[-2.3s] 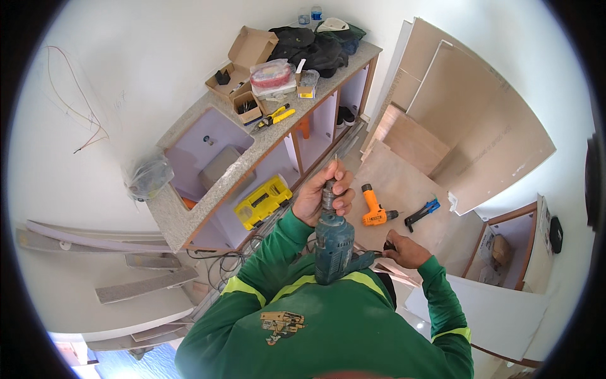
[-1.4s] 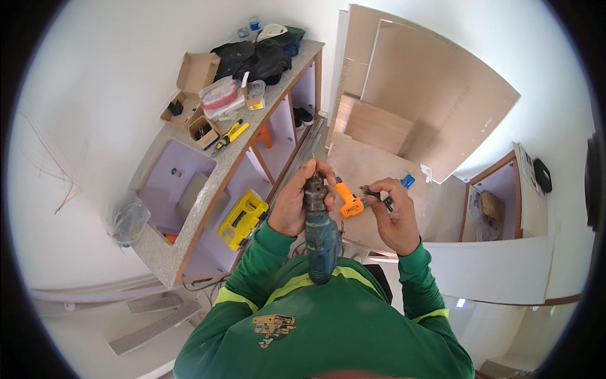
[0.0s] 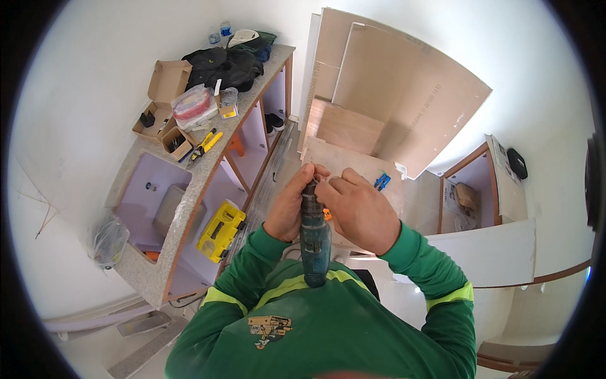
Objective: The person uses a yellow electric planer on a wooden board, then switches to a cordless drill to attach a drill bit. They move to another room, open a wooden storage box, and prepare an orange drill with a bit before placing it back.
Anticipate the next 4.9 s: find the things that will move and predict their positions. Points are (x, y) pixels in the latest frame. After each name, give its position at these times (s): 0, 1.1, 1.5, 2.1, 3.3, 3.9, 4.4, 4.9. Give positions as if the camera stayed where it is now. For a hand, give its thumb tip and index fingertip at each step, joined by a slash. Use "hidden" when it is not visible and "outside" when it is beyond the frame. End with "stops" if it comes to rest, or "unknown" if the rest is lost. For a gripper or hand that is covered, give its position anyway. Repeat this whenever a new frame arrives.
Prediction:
teal corded drill: (315, 242) (317, 245) (317, 244) (311, 245) (306, 243) (306, 242) (298, 248) (296, 245)
black metal chuck key: hidden (341, 196) (336, 197) (325, 204) (312, 193) hidden hidden (299, 196)
left hand: (307, 165)/(325, 172) (319, 170)/(336, 181) (315, 167)/(330, 176) (303, 172)/(320, 179) (291, 170)/(310, 174) (288, 170)/(307, 175) (265, 173)/(285, 178) (268, 174)/(286, 181)
right hand: (331, 207)/(327, 197) (331, 186)/(338, 211) (350, 199)/(351, 178) (329, 199)/(333, 197) (324, 207)/(321, 181) (305, 196)/(305, 182) (284, 193)/(290, 186) (299, 193)/(304, 196)

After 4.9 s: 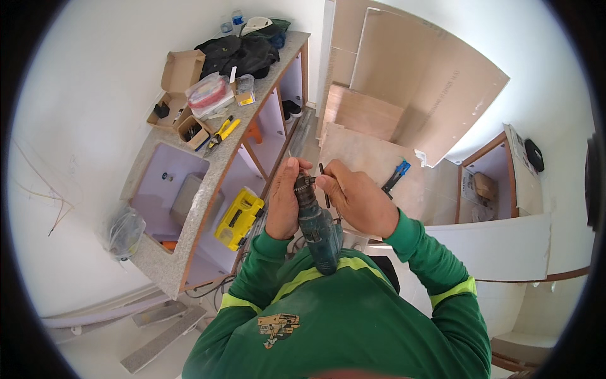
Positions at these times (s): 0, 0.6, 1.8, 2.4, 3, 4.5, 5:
teal corded drill: (318, 233) (321, 236) (328, 239) (328, 242) (319, 240) (322, 257) (317, 267)
black metal chuck key: (322, 182) (328, 189) hidden hidden hidden (337, 185) (330, 188)
left hand: (289, 159)/(308, 167) (298, 160)/(316, 170) (303, 162)/(326, 169) (302, 173)/(332, 196) (291, 169)/(311, 181) (348, 215)/(327, 182) (330, 211)/(321, 191)
right hand: (322, 179)/(327, 182) (334, 195)/(342, 181) (327, 201)/(335, 186) (334, 200)/(332, 189) (304, 188)/(317, 186) (343, 201)/(341, 191) (326, 205)/(329, 199)

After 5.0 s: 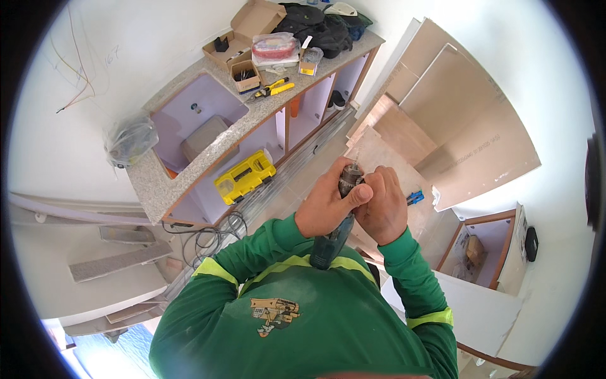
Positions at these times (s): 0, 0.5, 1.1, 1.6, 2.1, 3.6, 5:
teal corded drill: (329, 244) (336, 225) (333, 221) (340, 222) (339, 237) (332, 215) (337, 236)
black metal chuck key: (371, 176) (364, 175) (355, 180) (352, 185) (367, 186) (359, 177) (357, 185)
left hand: (369, 193)/(360, 175) (336, 158)/(348, 174) (323, 144)/(348, 164) (330, 142)/(354, 173) (380, 218)/(366, 175) (319, 142)/(343, 167) (378, 206)/(354, 166)
right hand: (359, 190)/(367, 185) (366, 183)/(373, 175) (360, 189)/(361, 179) (357, 191)/(359, 176) (363, 196)/(374, 186) (357, 182)/(364, 176) (347, 194)/(362, 184)

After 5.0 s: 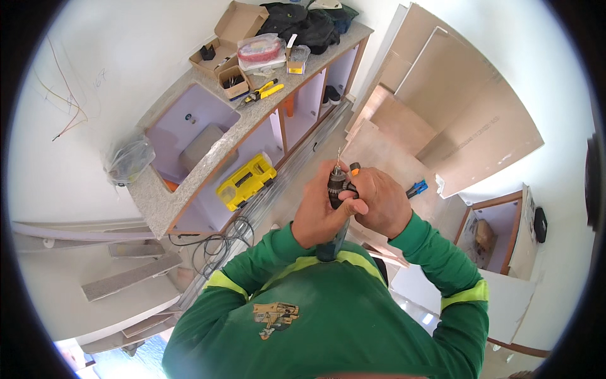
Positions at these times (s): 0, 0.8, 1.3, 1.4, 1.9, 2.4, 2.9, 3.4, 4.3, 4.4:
teal corded drill: (331, 242) (326, 226) (355, 220) (354, 217) (342, 205) (316, 217) (315, 210) (324, 210) (356, 208) (364, 214)
black metal chuck key: (350, 187) (348, 196) (365, 224) (361, 219) (345, 194) (331, 173) (345, 171) (339, 174) (377, 214) (381, 223)
left hand: (371, 209)/(345, 167) (345, 197)/(332, 174) (373, 244)/(365, 203) (372, 242)/(362, 204) (367, 214)/(348, 189) (311, 153)/(324, 163) (297, 140)/(324, 162) (311, 149)/(333, 161) (377, 241)/(371, 192) (383, 249)/(380, 198)
right hand: (340, 196)/(355, 185) (372, 172)/(353, 162) (384, 169)/(337, 193) (381, 173)/(335, 195) (384, 162)/(327, 177) (332, 183)/(332, 170) (345, 178)/(347, 167) (341, 184)/(340, 172) (386, 150)/(353, 167) (373, 164)/(347, 195)

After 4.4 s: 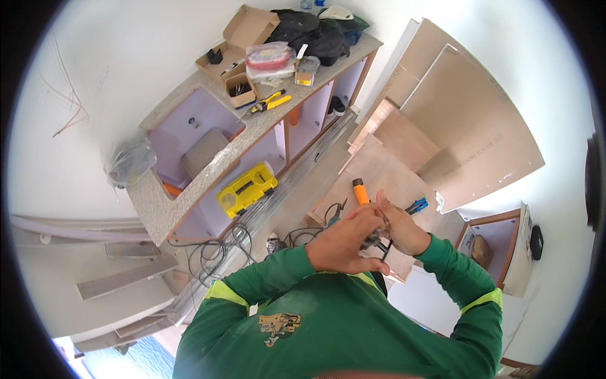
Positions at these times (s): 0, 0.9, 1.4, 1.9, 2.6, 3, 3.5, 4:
teal corded drill: (369, 241) (323, 249) (363, 257) (364, 266) (367, 273) (368, 262) (359, 261) (369, 262)
black metal chuck key: (384, 249) (364, 192) (373, 202) (380, 208) (401, 206) (414, 205) (416, 249) (391, 247)
left hand: (385, 274)/(385, 225) (374, 208)/(354, 179) (360, 187)/(373, 192) (365, 184)/(377, 200) (363, 184)/(375, 201) (348, 181)/(363, 202) (311, 181)/(330, 201) (328, 179)/(344, 202)
right hand: (381, 191)/(352, 218) (379, 199)/(367, 172) (370, 214)/(370, 190) (376, 213)/(378, 200) (375, 207)/(383, 203) (408, 211)/(412, 203) (416, 248)/(412, 248) (385, 247)/(384, 251)

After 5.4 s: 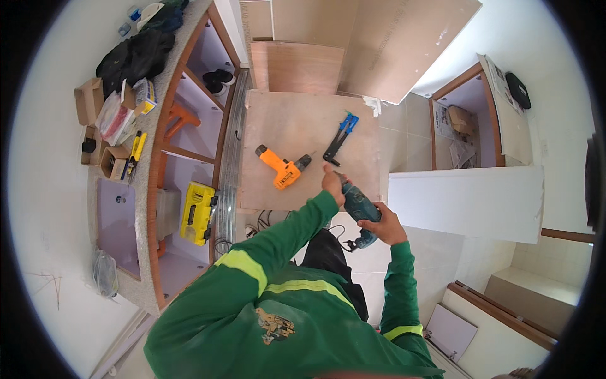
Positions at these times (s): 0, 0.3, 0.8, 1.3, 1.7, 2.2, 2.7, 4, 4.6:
teal corded drill: (361, 208) (377, 194) (365, 176) (365, 171) (365, 171) (365, 171) (365, 171) hidden hidden
black metal chuck key: (348, 245) (335, 221) (316, 189) (316, 189) (316, 189) (316, 189) (316, 189) hidden hidden
left hand: (323, 163)/(339, 173) (362, 158)/(357, 160) (255, 268)/(255, 267) outside/(311, 378) outside (360, 314)/(359, 311) (353, 312)/(351, 308) (323, 334)/(321, 331) (368, 321)/(368, 316)
right hand: (360, 223)/(371, 206) (380, 196)/(377, 194) (368, 176)/(367, 177) (376, 170)/(383, 172) (343, 218)/(346, 214) (322, 222)/(325, 218) (322, 233)/(325, 229) (278, 201)/(265, 189) (269, 203)/(263, 194)

